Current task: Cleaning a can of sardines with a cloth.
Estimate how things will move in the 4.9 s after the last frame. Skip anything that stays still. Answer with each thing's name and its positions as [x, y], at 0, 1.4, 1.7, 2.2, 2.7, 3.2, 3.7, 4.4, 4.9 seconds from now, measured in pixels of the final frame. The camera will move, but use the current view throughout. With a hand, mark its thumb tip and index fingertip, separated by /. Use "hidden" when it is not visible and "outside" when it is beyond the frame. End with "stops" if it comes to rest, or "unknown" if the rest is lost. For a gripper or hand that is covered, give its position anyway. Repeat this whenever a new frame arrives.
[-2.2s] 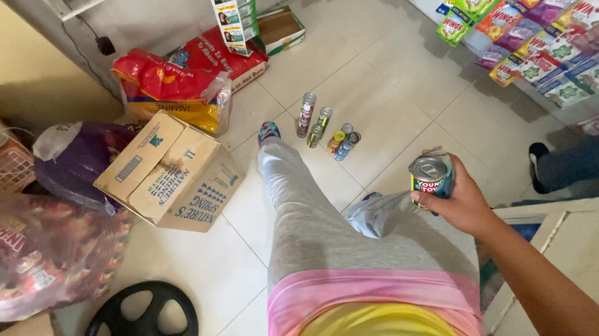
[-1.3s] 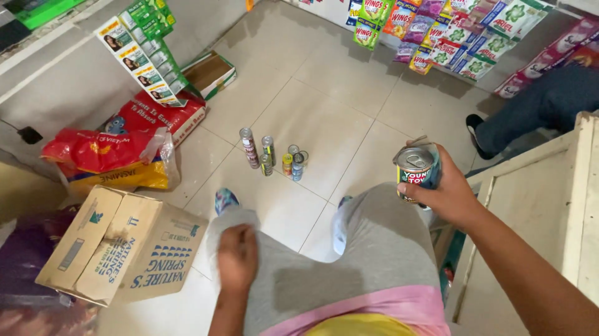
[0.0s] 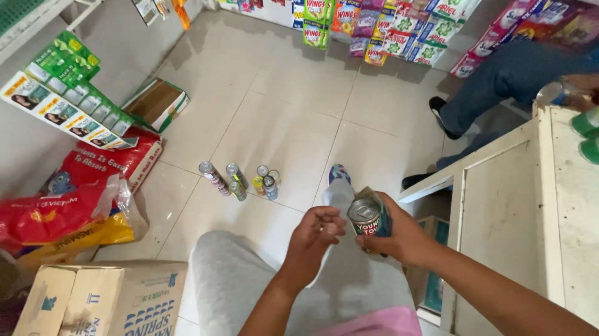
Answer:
Young's Town sardine can: [366, 220] [323, 242] [312, 235] [317, 238] [324, 247] [316, 249] [323, 245] [337, 245] [348, 246]
dark green folded cloth: [382, 215] [352, 234] [331, 229] [342, 230] [322, 232] [323, 238] [351, 202] [329, 225] [354, 226]
left hand: [332, 222]/[335, 214] [302, 222]/[321, 212] [302, 221]/[307, 210] [315, 222]/[309, 213] [301, 223]/[314, 215] [288, 222]/[315, 212] [297, 221]/[325, 219] [297, 195]/[332, 187] [324, 217]/[334, 209]
right hand: [360, 242]/[359, 199] [342, 237]/[332, 189] [325, 256]/[328, 196] [331, 256]/[327, 199] [338, 252]/[315, 223] [334, 263]/[322, 218] [353, 199]/[344, 194] [350, 257]/[327, 219] [347, 237]/[345, 191]

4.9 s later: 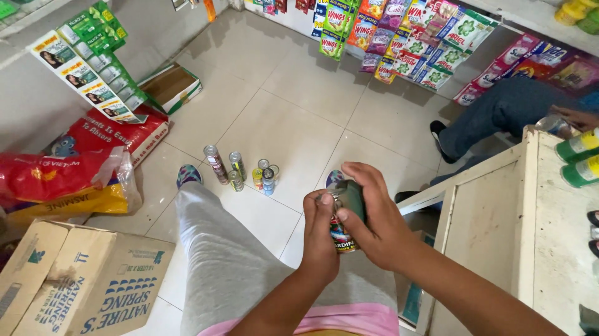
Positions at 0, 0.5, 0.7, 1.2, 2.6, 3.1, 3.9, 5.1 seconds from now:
Young's Town sardine can: [341, 226] [322, 203] [328, 200] [329, 207] [341, 216] [354, 228] [341, 219] [317, 210]
dark green folded cloth: [350, 202] [330, 217] [341, 208] [345, 201] [352, 193] [359, 191] [350, 194] [326, 197]
left hand: [322, 196]/[332, 192] [298, 186]/[315, 182] [304, 192]/[321, 179] [326, 192]/[318, 179] [335, 203]/[331, 190] [339, 206]/[339, 195] [330, 199]/[327, 191] [297, 187]/[312, 182]
right hand: [342, 211]/[346, 169] [320, 229]/[338, 171] [332, 222]/[348, 164] [340, 213]/[346, 162] [348, 206]/[352, 157] [357, 201]/[357, 153] [345, 206]/[348, 159] [328, 218]/[331, 166]

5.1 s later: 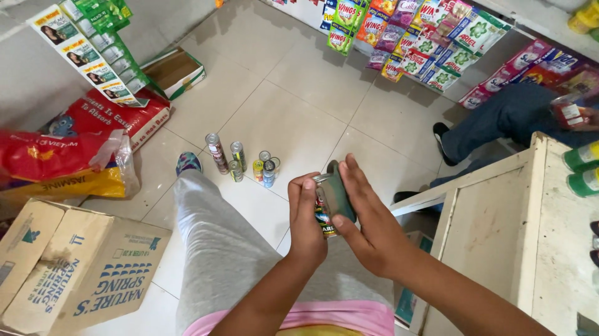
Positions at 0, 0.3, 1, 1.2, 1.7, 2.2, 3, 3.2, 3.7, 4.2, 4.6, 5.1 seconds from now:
Young's Town sardine can: [324, 207] [336, 206] [320, 189] [320, 189] [351, 204] [320, 192] [317, 187] [319, 186] [327, 193] [349, 210] [343, 208] [332, 201]
dark green folded cloth: [336, 194] [351, 195] [336, 202] [335, 204] [373, 173] [360, 175] [339, 217] [338, 215] [344, 216] [370, 195] [361, 214] [342, 230]
left hand: [305, 183]/[319, 178] [329, 194]/[333, 178] [310, 190]/[315, 161] [308, 188]/[313, 158] [355, 195]/[344, 162] [302, 177]/[303, 155] [318, 181]/[305, 155] [307, 179]/[317, 160] [308, 184]/[314, 162] [332, 187]/[339, 170] [319, 185]/[339, 173] [313, 183]/[326, 171]
right hand: [337, 216]/[343, 163] [346, 211]/[354, 158] [333, 224]/[339, 172] [331, 227]/[335, 176] [393, 161]/[369, 137] [386, 170]/[363, 133] [334, 241]/[340, 171] [351, 221]/[349, 176] [327, 240]/[343, 213] [353, 195]/[367, 179] [345, 214]/[354, 196] [327, 236]/[335, 218]

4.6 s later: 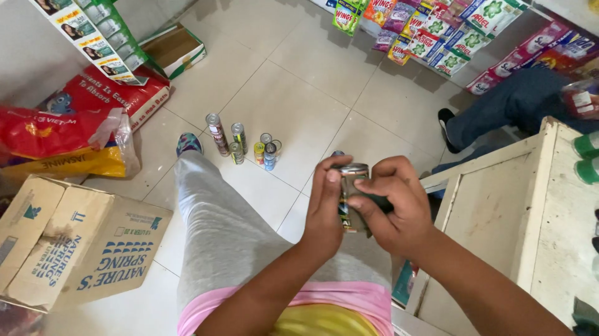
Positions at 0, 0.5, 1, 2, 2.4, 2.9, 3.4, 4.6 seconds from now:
Young's Town sardine can: [350, 196] [339, 188] [349, 200] [345, 208] [355, 217] [340, 204] [357, 212] [336, 199]
dark green folded cloth: [369, 203] [349, 218] [363, 204] [366, 211] [375, 204] [358, 219] [380, 190] [354, 215]
left hand: [326, 172]/[346, 159] [320, 169]/[333, 157] [333, 175]/[346, 167] [322, 167]/[358, 171] [330, 171]/[366, 182] [317, 166]/[347, 176] [339, 176]/[371, 182] [313, 169]/[341, 169]
right hand: [352, 202]/[363, 183] [333, 224]/[342, 206] [348, 206]/[361, 191] [351, 211]/[362, 195] [358, 203]/[371, 185] [342, 222]/[352, 205] [361, 187]/[373, 172] [341, 220]/[350, 201]

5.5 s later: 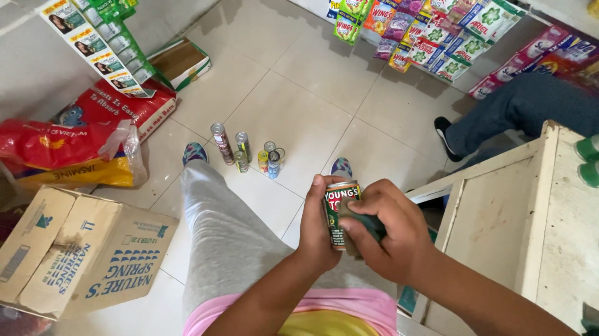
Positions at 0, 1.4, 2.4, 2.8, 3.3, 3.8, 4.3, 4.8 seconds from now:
Young's Town sardine can: [341, 214] [359, 224] [340, 211] [360, 221] [339, 208] [362, 230] [342, 205] [354, 221]
dark green folded cloth: [360, 223] [379, 201] [357, 216] [377, 196] [350, 227] [386, 194] [357, 218] [374, 201]
left hand: [315, 177]/[345, 182] [347, 190]/[354, 187] [324, 176]/[348, 185] [328, 178]/[369, 188] [315, 173]/[346, 184] [354, 196]/[367, 198] [318, 176]/[344, 180] [344, 190]/[356, 190]
right hand: [345, 225]/[354, 207] [364, 196]/[377, 184] [341, 218]/[352, 201] [361, 195]/[371, 180] [336, 226]/[345, 208] [368, 191]/[381, 178] [342, 223]/[351, 204] [358, 200]/[372, 186]

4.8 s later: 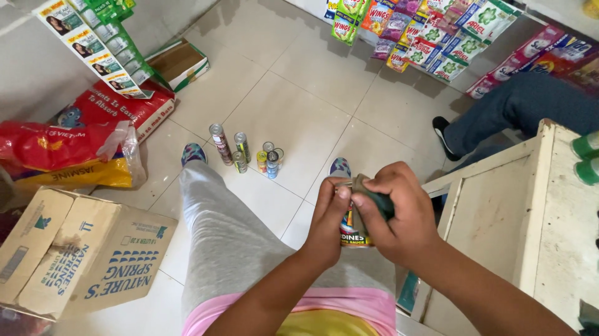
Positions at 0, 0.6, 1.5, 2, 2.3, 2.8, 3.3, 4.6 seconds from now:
Young's Town sardine can: [354, 220] [363, 227] [356, 220] [357, 220] [357, 221] [346, 206] [340, 203] [363, 225]
dark green folded cloth: [373, 201] [385, 190] [374, 191] [372, 199] [373, 191] [365, 207] [355, 214] [379, 182]
left hand: [343, 189]/[355, 190] [347, 188]/[368, 194] [337, 184]/[357, 190] [333, 187]/[348, 186] [340, 189]/[354, 189] [321, 177]/[349, 180] [320, 175]/[347, 181] [347, 183]/[378, 193]
right hand: [357, 199]/[371, 185] [367, 186]/[381, 175] [357, 190]/[370, 180] [356, 197]/[367, 184] [357, 189]/[369, 178] [348, 207]/[359, 192] [340, 215]/[350, 200] [366, 175]/[374, 168]

